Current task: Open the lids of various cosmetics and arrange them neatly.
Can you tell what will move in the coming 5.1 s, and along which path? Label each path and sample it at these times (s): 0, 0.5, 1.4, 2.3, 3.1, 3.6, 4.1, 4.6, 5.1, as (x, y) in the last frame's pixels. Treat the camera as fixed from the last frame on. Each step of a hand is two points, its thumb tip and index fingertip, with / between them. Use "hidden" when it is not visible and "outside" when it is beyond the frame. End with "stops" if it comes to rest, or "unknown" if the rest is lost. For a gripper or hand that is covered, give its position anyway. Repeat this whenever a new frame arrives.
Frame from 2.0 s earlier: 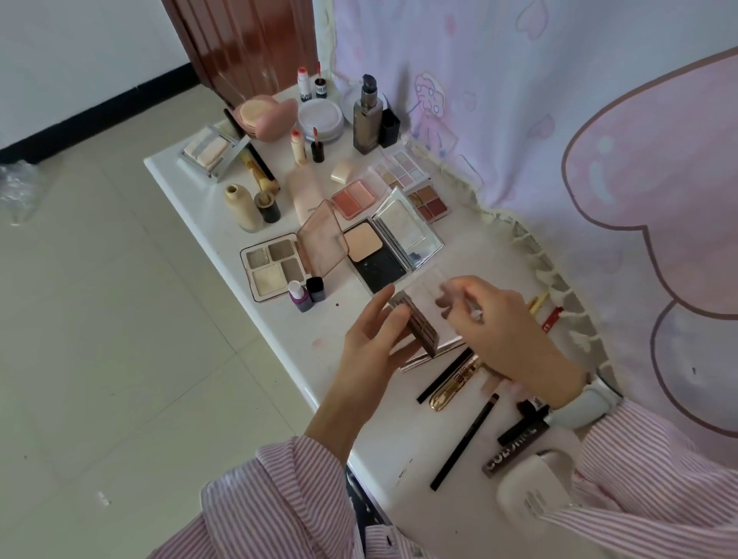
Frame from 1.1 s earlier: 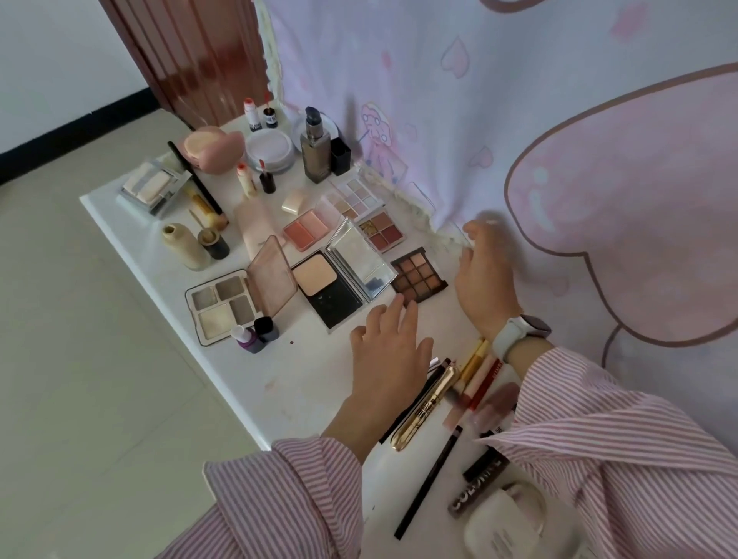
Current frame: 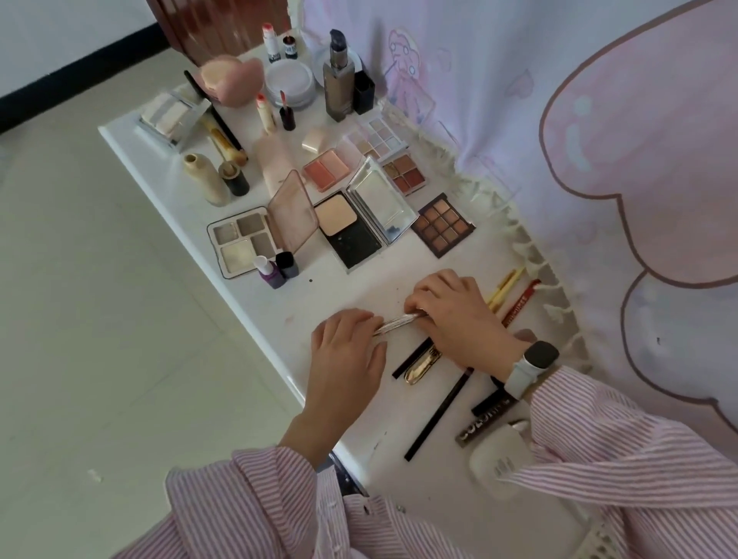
slim silver mascara tube: (386, 327) (363, 321) (347, 300) (339, 328) (318, 271) (320, 271) stops
silver-capped mascara wand: (414, 316) (406, 302) (393, 279) (412, 303) (353, 269) (349, 274) stops
left hand: (380, 339)/(380, 327) (355, 327)/(354, 323) (343, 307)/(344, 293) (342, 324)/(334, 342) (327, 276)/(321, 261) (322, 289)/(312, 265) (333, 339)/(332, 318) (333, 343)/(333, 322) (327, 346)/(334, 327)
right hand: (411, 310)/(404, 304) (404, 273)/(393, 305) (402, 276)/(397, 268) (415, 288)/(411, 295) (345, 277)/(351, 261) (342, 284)/(347, 265) (389, 353)/(391, 332) (399, 353)/(387, 347) (392, 363)/(385, 356)

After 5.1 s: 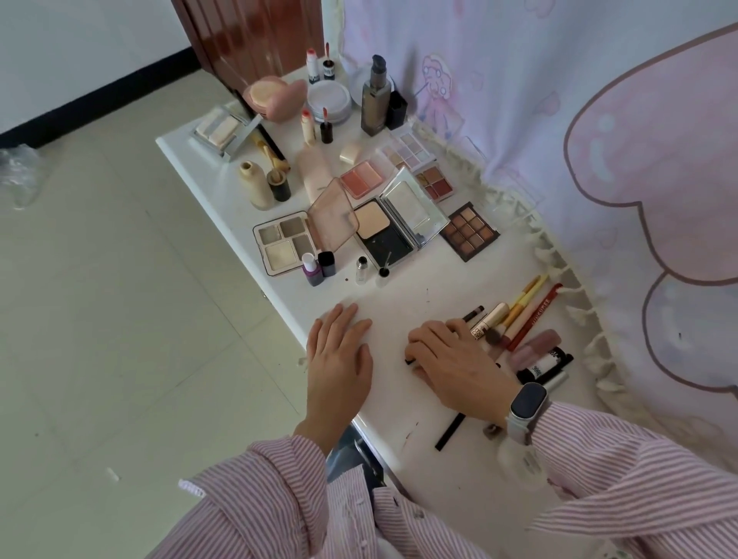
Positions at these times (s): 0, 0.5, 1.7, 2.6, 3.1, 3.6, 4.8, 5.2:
black makeup pencil: (447, 334) (424, 349) (366, 405) (386, 345) (420, 304) (376, 295) stops
black pencil cap: hidden hidden hidden hidden (338, 317) (368, 314) (361, 304) (361, 304)
gold mascara tube: (482, 326) (482, 326) (482, 326) (482, 326) (482, 326) (482, 326) (421, 316) (410, 341)
gold-capped mascara wand: (494, 315) (494, 315) (494, 315) (494, 315) (494, 315) (494, 315) (383, 316) (375, 350)
left hand: (362, 341)/(367, 324) (351, 329)/(357, 317) (345, 358)/(356, 352) (369, 348)/(336, 365) (335, 319)/(335, 303) (353, 320)/(361, 302) (385, 336)/(377, 321) (387, 346)/(379, 353)
right hand: (422, 358)/(416, 352) (397, 338)/(399, 336) (377, 364)/(370, 356) (404, 342)/(399, 342) (441, 310)/(438, 301) (414, 312)/(411, 302) (447, 309)/(441, 312) (434, 312)/(423, 331)

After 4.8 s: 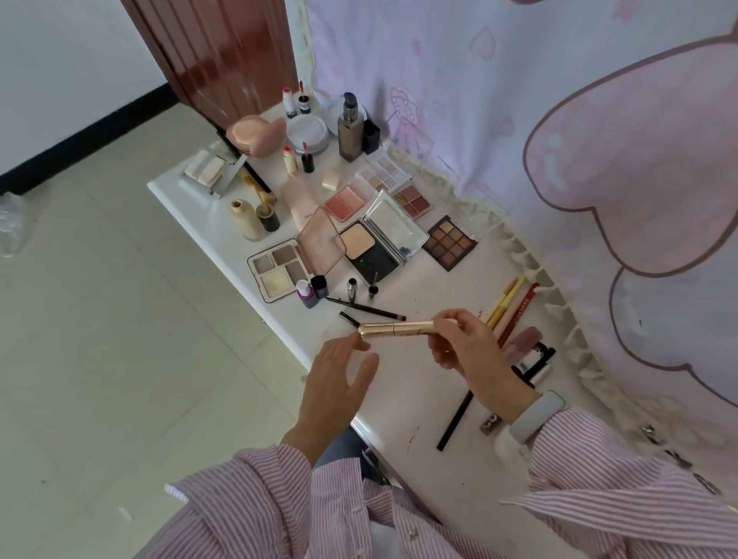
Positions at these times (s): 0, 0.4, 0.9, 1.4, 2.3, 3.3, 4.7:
gold mascara tube: (409, 328) (402, 352) (387, 347) (383, 367) (389, 352) (402, 343) (428, 261)
gold-capped mascara wand: (376, 331) (372, 363) (352, 323) (416, 357) (421, 338) (457, 313) (446, 223)
left hand: (380, 349)/(371, 336) (382, 358)/(376, 365) (367, 329)/(377, 335) (402, 365)/(398, 360) (408, 350)/(400, 348) (413, 345)/(415, 341) (355, 357)/(332, 330)
right hand: (434, 319)/(429, 322) (423, 323)/(415, 341) (401, 363)/(395, 354) (416, 322)/(410, 355) (417, 310)/(415, 331) (465, 299)/(454, 302) (420, 268)/(422, 268)

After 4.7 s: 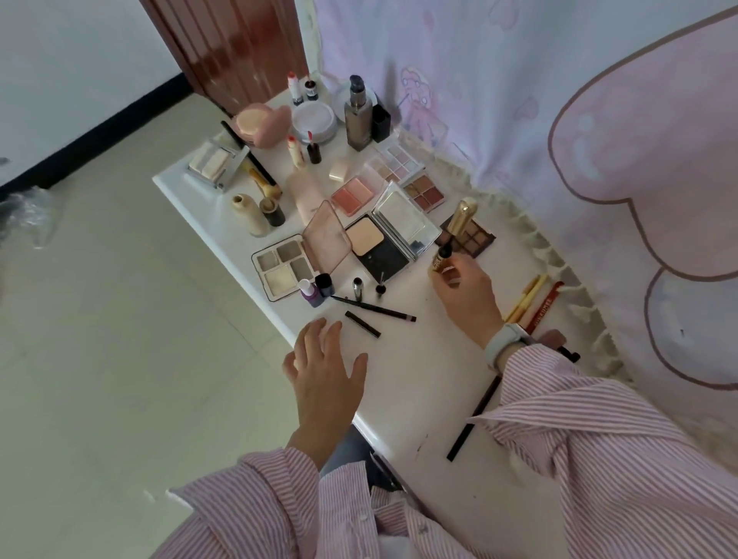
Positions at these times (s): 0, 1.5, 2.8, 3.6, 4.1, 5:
yellow makeup brushes: (525, 300) (525, 301) (485, 304) (464, 299) stops
peach lip gloss tube: (511, 360) (511, 360) (511, 360) (511, 360) (511, 360) (408, 382)
left hand: (362, 359)/(338, 330) (364, 353)/(340, 331) (364, 353)/(340, 333) (362, 354)/(340, 332) (363, 355)/(340, 333) (397, 382)/(391, 347)
right hand: (432, 266)/(434, 265) (494, 318)/(509, 302) (468, 312)/(467, 328) (451, 314)/(463, 295) (509, 356)/(490, 318) (414, 358)/(411, 346)

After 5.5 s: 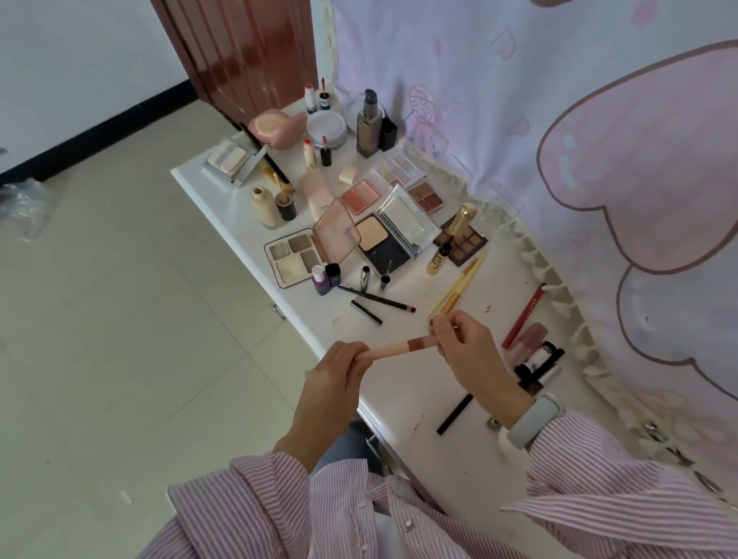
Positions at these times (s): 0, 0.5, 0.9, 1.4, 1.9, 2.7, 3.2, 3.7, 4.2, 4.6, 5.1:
peach lip gloss tube: (385, 350) (386, 347) (385, 347) (384, 344) (306, 326) (317, 306) (324, 305) stops
pink lip gloss applicator cap: (432, 339) (428, 334) (424, 334) (424, 330) (414, 321) (353, 305) stops
red eyeliner pen: (524, 316) (524, 316) (524, 316) (524, 316) (524, 316) (524, 316) (524, 316) (524, 316) (510, 298) (499, 327) outside
left hand: (371, 352)/(369, 350) (365, 349)/(365, 353) (379, 357)/(379, 345) (376, 346)/(377, 344) (312, 332)/(315, 333) (323, 311)/(319, 303) (329, 315)/(321, 303) (377, 355)/(374, 339) (407, 383)/(402, 354) (413, 359)/(407, 321) (407, 538)/(379, 543)
right hand: (433, 314)/(426, 327) (429, 310)/(416, 322) (426, 317)/(416, 318) (425, 313)/(421, 320) (419, 338)/(405, 331) (351, 306)/(353, 302) (350, 309)/(356, 310) (461, 319)/(463, 312) (506, 321)/(516, 303) (508, 333)/(497, 329) (456, 468)/(440, 475)

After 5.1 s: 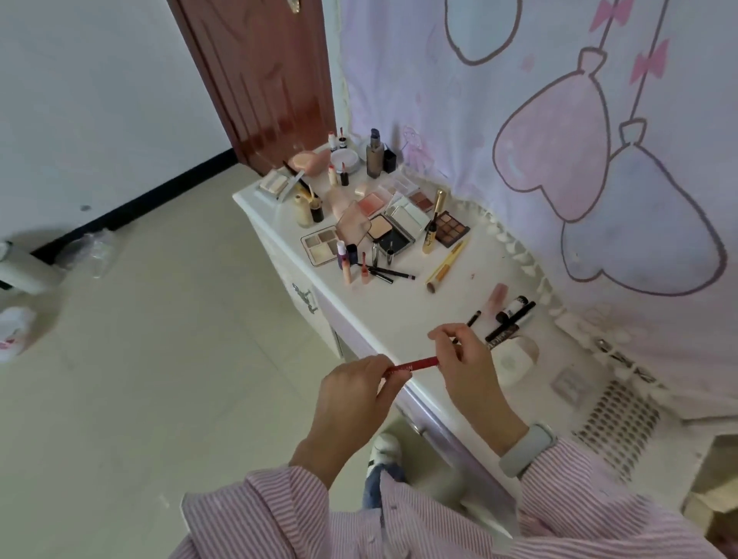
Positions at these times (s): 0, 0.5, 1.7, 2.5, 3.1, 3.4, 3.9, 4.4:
red eyeliner pen: (413, 365) (415, 418) (401, 312) (397, 304) stops
black makeup pencil: (469, 323) (469, 323) (469, 323) (469, 323) (446, 331) (444, 326) (439, 316) (424, 309)
left hand: (405, 365)/(389, 385) (411, 409)/(401, 409) (403, 312)/(402, 313) (407, 321)/(396, 304) (437, 341)/(432, 342) (425, 334)/(425, 340) (423, 336)/(401, 316) (417, 323)/(414, 323)
right hand: (437, 331)/(426, 334) (427, 384)/(424, 387) (439, 298)/(434, 294) (489, 290)/(476, 277) (449, 328)/(448, 328) (455, 318)/(449, 323) (457, 309)/(452, 309) (434, 314)/(431, 304)

